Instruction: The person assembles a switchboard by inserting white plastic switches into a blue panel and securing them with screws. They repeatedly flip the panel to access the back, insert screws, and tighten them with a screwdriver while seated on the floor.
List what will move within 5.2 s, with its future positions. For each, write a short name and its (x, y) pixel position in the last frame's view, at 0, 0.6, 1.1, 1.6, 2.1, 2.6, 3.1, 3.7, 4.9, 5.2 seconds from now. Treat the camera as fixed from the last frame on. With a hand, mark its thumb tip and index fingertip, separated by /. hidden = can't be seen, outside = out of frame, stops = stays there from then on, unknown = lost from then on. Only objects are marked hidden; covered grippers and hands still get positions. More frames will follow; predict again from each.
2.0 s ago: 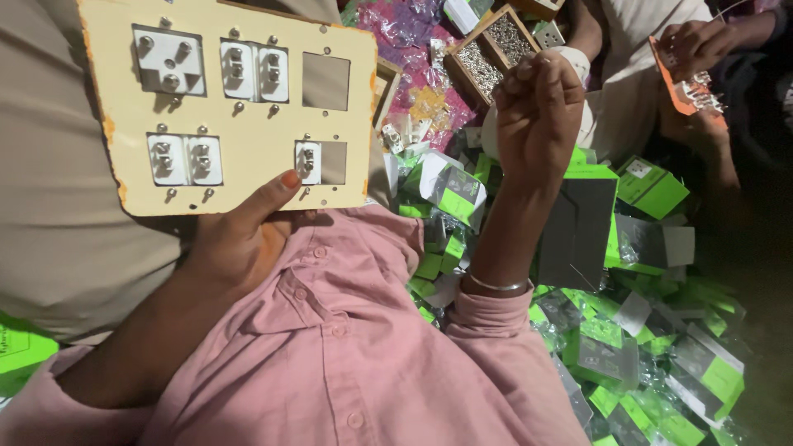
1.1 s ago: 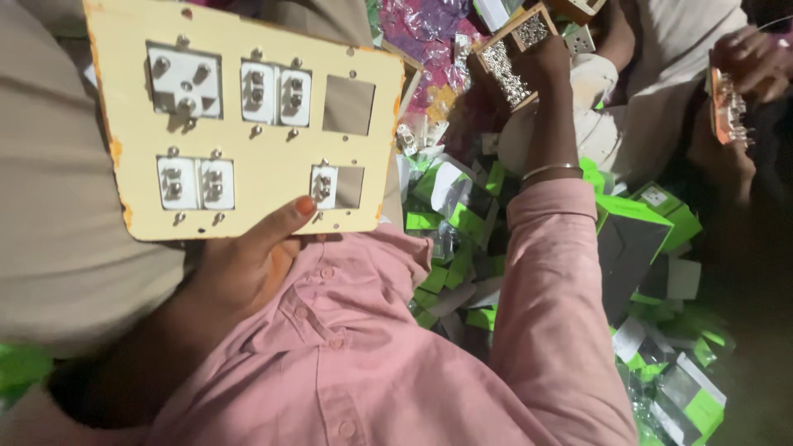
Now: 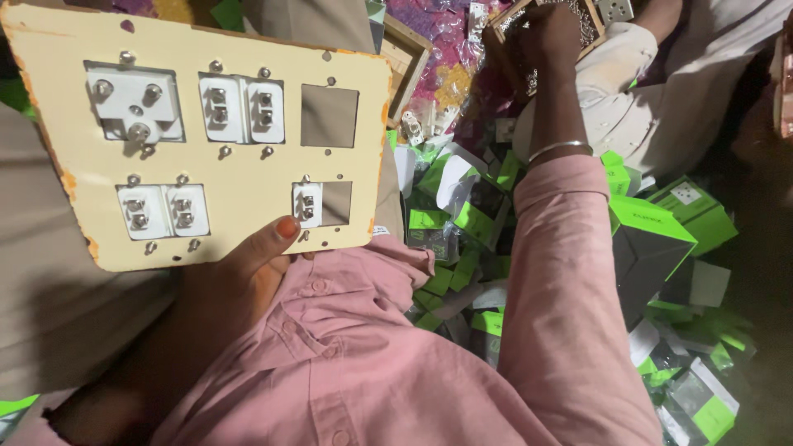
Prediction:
blue and cream switchboard panel: (211, 146) (211, 145) (235, 138) (251, 139) (285, 135) (285, 142) (283, 133) (281, 128) (269, 130) (274, 125)
small metal nut: hidden hidden hidden (328, 212) (335, 201) (334, 206) (332, 197) (327, 197) stops
left hand: (280, 228)/(285, 203) (289, 229)/(286, 180) (294, 223)/(305, 211) (302, 212)/(313, 226) (317, 229)/(329, 210) (312, 224)/(328, 203) (313, 217)/(330, 192) (309, 207)/(330, 191) (304, 211)/(314, 182) (305, 207)/(321, 186)
right hand: (515, 19)/(517, 6) (521, 19)/(525, 1) (574, 12)/(585, 8) (344, 209)/(335, 213) (350, 201)/(342, 204) (352, 201)/(342, 207) (351, 199)/(341, 201) (346, 198)/(333, 201) stops

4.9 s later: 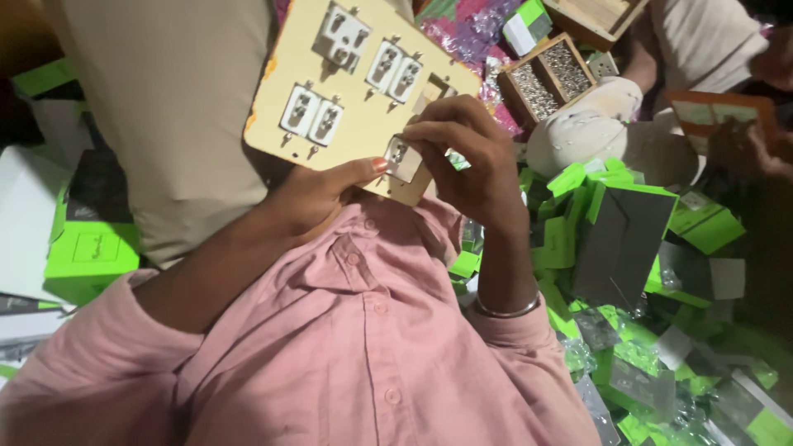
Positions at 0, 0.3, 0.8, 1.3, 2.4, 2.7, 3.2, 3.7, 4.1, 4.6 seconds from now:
right hand: (410, 143)/(409, 130) (412, 141)/(408, 129) (412, 137)/(413, 128) (411, 137)/(414, 128) (414, 138)/(406, 129) (409, 137)/(408, 128) (425, 137)/(412, 130) (408, 137)/(409, 127) (408, 136)/(408, 128) (419, 138)/(411, 110)

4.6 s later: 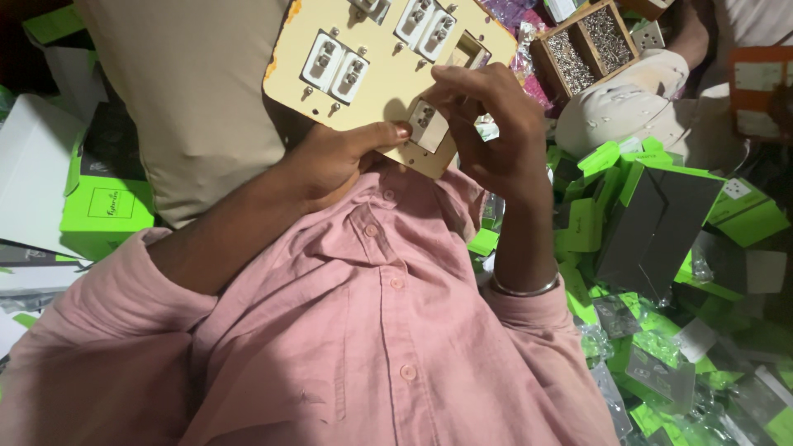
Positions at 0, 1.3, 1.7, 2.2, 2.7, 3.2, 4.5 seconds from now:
blue and cream switchboard panel: (387, 52) (386, 52) (385, 50) (385, 51) (387, 49) (370, 54) (367, 63)
left hand: (397, 130)/(410, 119) (399, 128)/(410, 119) (399, 130)/(408, 118) (398, 129)/(410, 121) (399, 128)/(411, 118) (389, 127)/(394, 111) (386, 134)/(391, 123)
right hand: (447, 103)/(442, 71) (463, 124)/(455, 94) (458, 112)/(462, 101) (461, 116)/(451, 94) (475, 98)/(465, 92) (621, 6)/(629, 6) (556, 51)/(571, 52)

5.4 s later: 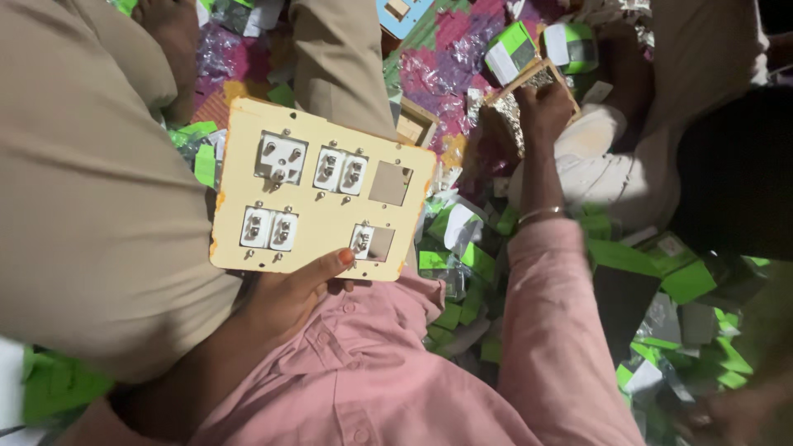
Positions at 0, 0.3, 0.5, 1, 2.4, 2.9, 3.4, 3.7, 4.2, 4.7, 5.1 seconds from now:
blue and cream switchboard panel: (320, 193) (327, 188) (325, 199) (308, 212) (320, 206) (302, 188) (296, 206) (303, 204) (307, 185) (290, 184) (285, 189)
small metal nut: hidden hidden hidden (339, 314) (360, 302) (353, 292) (353, 279) stops
left hand: (347, 255)/(351, 240) (348, 252)/(355, 230) (342, 260)/(356, 242) (336, 274)/(341, 241) (347, 285)/(365, 271) (344, 270)/(361, 256) (342, 269)/(350, 258) (342, 266)/(352, 255) (342, 258)/(351, 246) stops
right hand: (524, 80)/(537, 90) (556, 125)/(565, 134) (507, 232)/(521, 242) (361, 310)/(356, 315) (366, 301)/(366, 303) (367, 288)/(365, 292) (356, 278)/(361, 281) (353, 273)/(365, 277) (353, 267)/(369, 273) (357, 275)/(361, 278) (360, 284)/(359, 274)

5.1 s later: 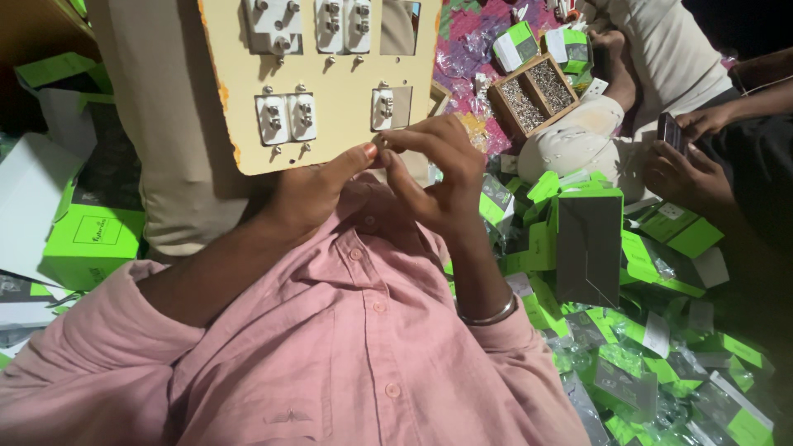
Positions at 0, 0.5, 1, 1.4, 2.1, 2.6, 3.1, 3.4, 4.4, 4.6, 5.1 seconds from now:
blue and cream switchboard panel: (325, 67) (315, 65) (314, 63) (314, 63) (313, 62) (315, 64) (314, 64) (312, 62) stops
right hand: (388, 154)/(390, 134) (376, 157)/(383, 126) (378, 150)/(384, 138) (378, 148)/(386, 127) (379, 149)/(390, 135) (380, 154)/(388, 136) (380, 154)/(390, 132) (381, 154)/(394, 131) (378, 151)/(423, 108) (375, 150)/(417, 100) (377, 152)/(414, 104)

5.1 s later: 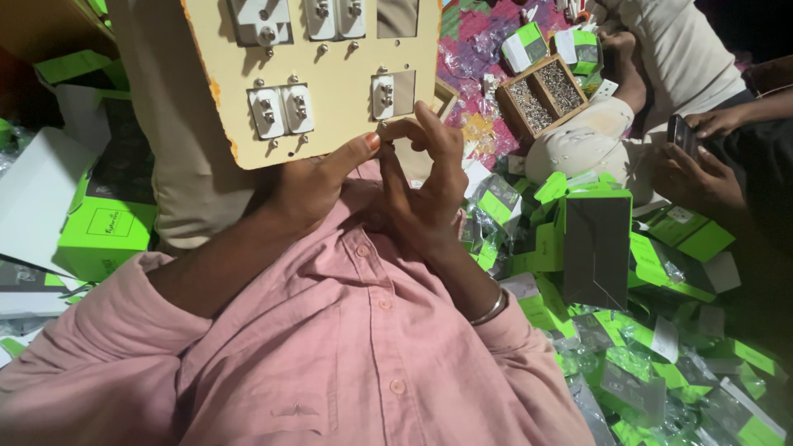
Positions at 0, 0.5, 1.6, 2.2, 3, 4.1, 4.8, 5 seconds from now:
blue and cream switchboard panel: (317, 58) (320, 59) (324, 64) (329, 68) (351, 81) (375, 91) (419, 169) (415, 167)
left hand: (366, 141)/(373, 126) (369, 140)/(376, 126) (366, 141)/(386, 121) (368, 144)/(381, 139) (375, 164)/(379, 181) (380, 165)/(381, 181) (367, 168)/(385, 127) (383, 137)/(381, 86)
right hand: (384, 149)/(423, 101) (384, 150)/(421, 98) (386, 150)/(416, 102) (385, 148)/(432, 98) (379, 164)/(428, 84) (380, 159)/(451, 85) (516, 134)/(490, 122) (507, 138)/(489, 142)

